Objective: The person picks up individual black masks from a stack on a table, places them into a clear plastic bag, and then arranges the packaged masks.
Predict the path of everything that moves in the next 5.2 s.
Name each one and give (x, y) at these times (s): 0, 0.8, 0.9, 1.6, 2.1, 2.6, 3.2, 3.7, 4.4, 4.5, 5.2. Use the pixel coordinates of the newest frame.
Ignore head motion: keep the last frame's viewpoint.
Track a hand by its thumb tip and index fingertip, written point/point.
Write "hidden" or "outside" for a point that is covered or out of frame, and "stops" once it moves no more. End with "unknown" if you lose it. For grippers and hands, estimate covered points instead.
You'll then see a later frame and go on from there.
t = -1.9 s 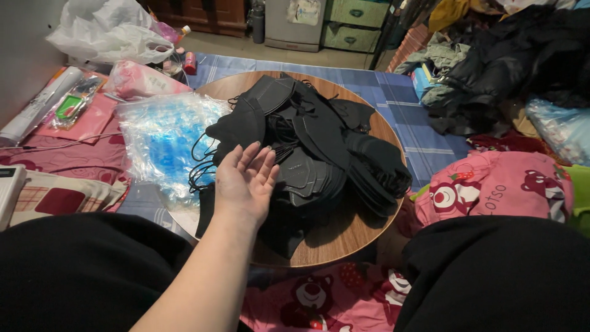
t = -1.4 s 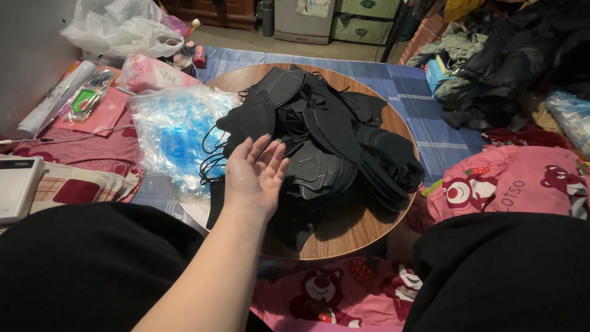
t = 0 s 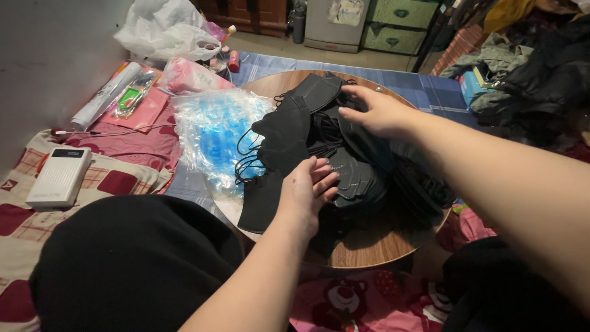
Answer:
black face mask: (314, 92) (314, 92) (298, 99) (303, 108) (372, 129) (362, 169) (289, 132) (296, 142) (277, 127) (292, 130) hidden
black face mask: (261, 202) (261, 202) (261, 202) (261, 202) (261, 202) (261, 202) (261, 202) (261, 202) (309, 178) (330, 161) (361, 174)
left hand: (313, 159)/(325, 162) (315, 161)/(327, 164) (315, 162)/(327, 165) (319, 163)/(328, 165) (315, 142)/(319, 138) (347, 148)/(352, 158) (267, 108)/(274, 117) (282, 120)/(281, 130) (258, 106)/(266, 114) (281, 108)/(283, 119) (339, 115)/(353, 151)
right hand: (339, 111)/(343, 90) (323, 98)/(320, 78) (325, 104)/(319, 89) (306, 110)/(302, 104) (391, 112)/(400, 99) (363, 140)/(364, 119) (342, 164)/(342, 163) (279, 230)/(277, 210) (329, 150)/(321, 132) (345, 132)/(352, 103) (350, 152)/(366, 104)

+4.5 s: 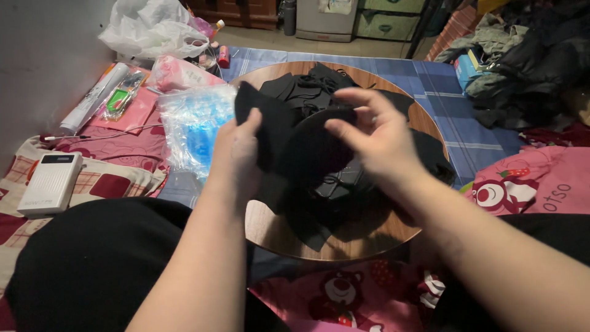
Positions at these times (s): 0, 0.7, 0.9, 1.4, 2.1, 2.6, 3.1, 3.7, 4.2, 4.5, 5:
black face mask: (309, 155) (343, 166) (343, 166) (348, 166) (334, 160) (281, 141) (264, 135) (253, 139) (277, 106) hidden hidden
black face mask: (258, 160) (258, 160) (258, 160) (258, 160) (258, 160) (258, 160) (258, 160) (268, 191) (364, 136) (362, 153) (357, 161)
left hand: (263, 103)/(268, 114) (321, 106)/(340, 143) (328, 108)/(341, 145) (359, 142)/(364, 160) (330, 138)/(337, 150) (271, 106)/(282, 115) (241, 109)/(250, 113) (229, 113)/(237, 116) (269, 102)/(274, 104) (336, 133)/(345, 143) (345, 147)/(349, 156)
right hand: (330, 124)/(336, 93) (337, 144)/(352, 93) (339, 141)/(357, 94) (341, 143)/(361, 97) (344, 133)/(344, 136) (343, 127)/(340, 131) (283, 184)/(281, 167) (285, 191)/(284, 173) (378, 93)/(383, 76) (362, 97)/(355, 106) (333, 142)/(349, 124)

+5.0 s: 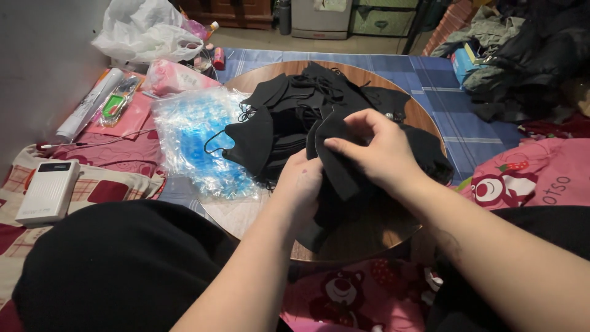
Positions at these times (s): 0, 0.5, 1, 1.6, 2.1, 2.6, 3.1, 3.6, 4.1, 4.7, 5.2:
black face mask: (344, 161) (345, 166) (344, 167) (338, 163) (316, 158) (321, 165) (317, 160) hidden hidden hidden hidden
black face mask: hidden hidden hidden hidden (353, 128) (353, 128) (417, 64) (331, 129) (325, 150) (348, 144) (345, 164)
left hand: (338, 145)/(344, 154) (335, 140)/(348, 146) (308, 124)/(348, 142) (325, 122)/(338, 136) (295, 125)/(306, 137) (305, 129)/(309, 142) (291, 132)/(307, 137) (297, 131)/(309, 134) (296, 123)/(314, 128) (309, 128)/(321, 139) (335, 131)/(344, 146)
right hand: (327, 141)/(342, 122) (330, 138)/(329, 132) (334, 143)/(344, 133) (328, 135)/(335, 134) (363, 132)/(376, 121) (361, 141)/(366, 128) (440, 67)/(436, 82) (362, 116)/(358, 118) (325, 154)/(328, 139) (352, 118)/(365, 107) (334, 145)/(344, 145)

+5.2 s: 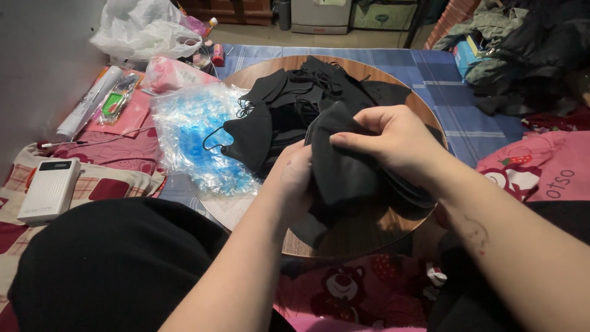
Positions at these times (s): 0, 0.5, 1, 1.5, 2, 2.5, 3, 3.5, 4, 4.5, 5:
black face mask: (344, 159) (343, 166) (347, 169) (326, 146) (321, 151) (306, 143) (329, 176) (334, 173) (297, 147) hidden hidden
black face mask: hidden hidden hidden hidden hidden hidden (354, 121) (365, 117) (363, 75) (319, 149) (335, 155)
left hand: (333, 126)/(343, 141) (303, 113)/(343, 149) (326, 118)/(350, 146) (307, 109)/(318, 133) (317, 113)/(326, 139) (289, 103)/(303, 124) (339, 141)/(341, 161) (333, 139)/(334, 158) (269, 117)/(285, 129) (299, 119)/(315, 136) (314, 123)/(328, 143)
right hand: (333, 139)/(343, 139) (333, 147)/(342, 147) (335, 145)/(346, 149) (355, 119)/(367, 126) (351, 151)/(346, 127) (360, 133)/(354, 116) (346, 160)/(358, 122) (375, 120)/(375, 128) (383, 73)/(382, 75) (313, 166)/(311, 149) (336, 133)/(350, 119)

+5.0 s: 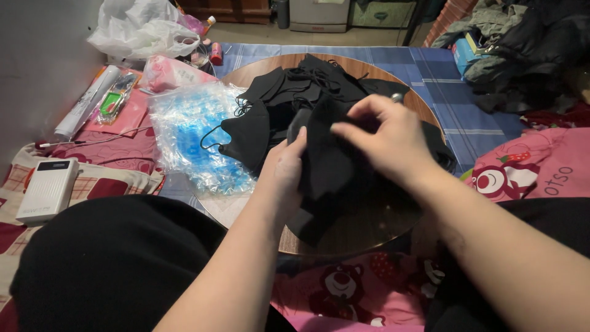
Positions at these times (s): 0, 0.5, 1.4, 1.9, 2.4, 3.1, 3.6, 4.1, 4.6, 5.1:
black face mask: (334, 152) (336, 156) (340, 160) (323, 150) (292, 147) (300, 149) stops
black face mask: (411, 136) (411, 136) (411, 136) (411, 136) (411, 136) (402, 134) (409, 117) (381, 146) (374, 146) (368, 146)
left hand: (312, 120)/(326, 140) (310, 114)/(336, 138) (328, 126)/(338, 142) (309, 117)/(320, 133) (260, 125)/(273, 132) (275, 115)/(278, 129) (274, 125)/(286, 134) (274, 125)/(288, 132) (274, 125)/(288, 132) (277, 127)/(292, 135)
right hand: (334, 131)/(348, 117) (329, 135)/(334, 123) (331, 142)/(339, 126) (350, 139)/(351, 126) (405, 161)/(407, 139) (406, 157)/(398, 149) (429, 95)/(430, 80) (393, 163)/(378, 133) (380, 180)/(375, 143) (380, 159)/(372, 142)

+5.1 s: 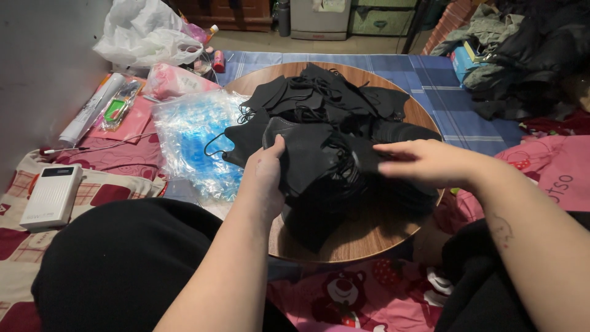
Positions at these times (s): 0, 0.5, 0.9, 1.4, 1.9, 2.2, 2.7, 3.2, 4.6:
black face mask: (306, 156) (306, 157) (307, 157) (306, 157) (306, 157) (304, 155) (288, 136) (321, 157) hidden
black face mask: (372, 155) (369, 150) (369, 150) (369, 148) (370, 145) (366, 145) (373, 134) (366, 130) (347, 167)
left hand: (280, 135)/(295, 143) (283, 129)/(287, 142) (285, 129)/(287, 142) (285, 129)/(288, 142) (286, 127)/(287, 142) (281, 128)/(286, 142) (259, 113)/(276, 117) (306, 123)/(318, 135) (307, 126)/(345, 155)
right hand: (381, 166)/(373, 150) (377, 168)/(378, 151) (374, 164)/(377, 151) (371, 166)/(372, 150) (380, 144)/(374, 143) (375, 151)/(372, 149) (392, 118)/(391, 123) (378, 109)/(384, 122) (334, 142)/(342, 139)

